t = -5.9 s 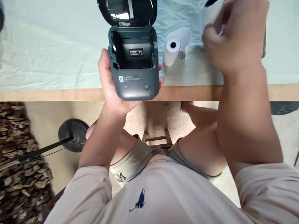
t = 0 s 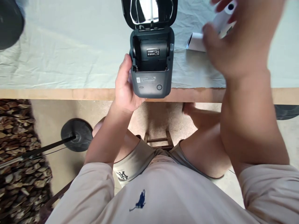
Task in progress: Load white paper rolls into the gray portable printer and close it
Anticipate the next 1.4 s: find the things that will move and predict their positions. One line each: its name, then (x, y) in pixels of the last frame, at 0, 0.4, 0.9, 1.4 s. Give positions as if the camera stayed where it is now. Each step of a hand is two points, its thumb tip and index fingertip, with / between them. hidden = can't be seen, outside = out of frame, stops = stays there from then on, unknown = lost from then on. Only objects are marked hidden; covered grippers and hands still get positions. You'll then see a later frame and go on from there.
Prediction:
white paper roll with wide core: (197, 42) (194, 33) (196, 22) (158, 49)
white paper roll with narrow core: (225, 17) (244, 3) stops
right hand: (201, 44)/(199, 18) (199, 38)/(195, 13) (194, 33)/outside (171, 61)/(151, 43)

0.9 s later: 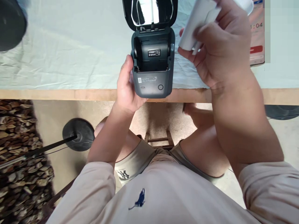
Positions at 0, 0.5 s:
white paper roll with wide core: (198, 25) (161, 52)
right hand: (196, 35)/outside (173, 63)/(154, 45)

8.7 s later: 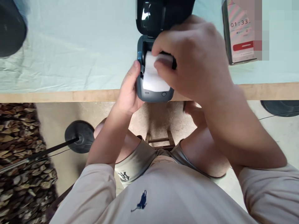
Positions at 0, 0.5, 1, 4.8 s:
white paper roll with wide core: (157, 65) (183, 29) (190, 41) (152, 66)
left hand: (135, 58)/(155, 57) (137, 59)/(156, 60) (134, 57)/(158, 56) (125, 54)/(152, 54)
right hand: (164, 59)/(157, 51) (187, 29)/outside (214, 32)/(212, 5) (161, 32)/(163, 6)

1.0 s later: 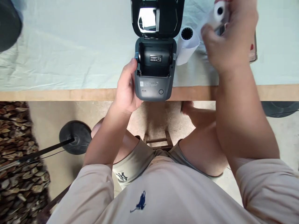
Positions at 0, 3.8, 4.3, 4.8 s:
gray portable printer: (155, 66) (152, 67) (159, 72) (151, 67)
white paper roll with wide core: (188, 44) (152, 66) (160, 71) (183, 28)
left hand: (135, 57)/(158, 57) (125, 53)/(152, 54) (151, 67)/(159, 62) (133, 56)/(150, 58)
right hand: (211, 36)/(209, 10) (163, 33)/(164, 9) (166, 74)/(161, 57) (196, 32)/outside

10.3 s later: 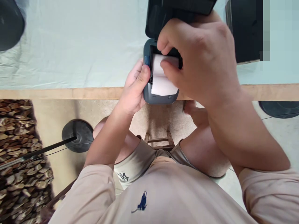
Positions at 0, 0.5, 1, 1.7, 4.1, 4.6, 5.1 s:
gray portable printer: (161, 70) (156, 67) (156, 63) (156, 64) (152, 70) (154, 69) (155, 68)
white paper roll with wide core: (164, 67) (179, 58) (192, 51) (191, 43) hidden (162, 66) (177, 38)
white paper roll with narrow core: hidden hidden (217, 24) (223, 25) (223, 25) (223, 25) hidden
left hand: (145, 60)/(159, 53) (134, 54)/(157, 53) stops

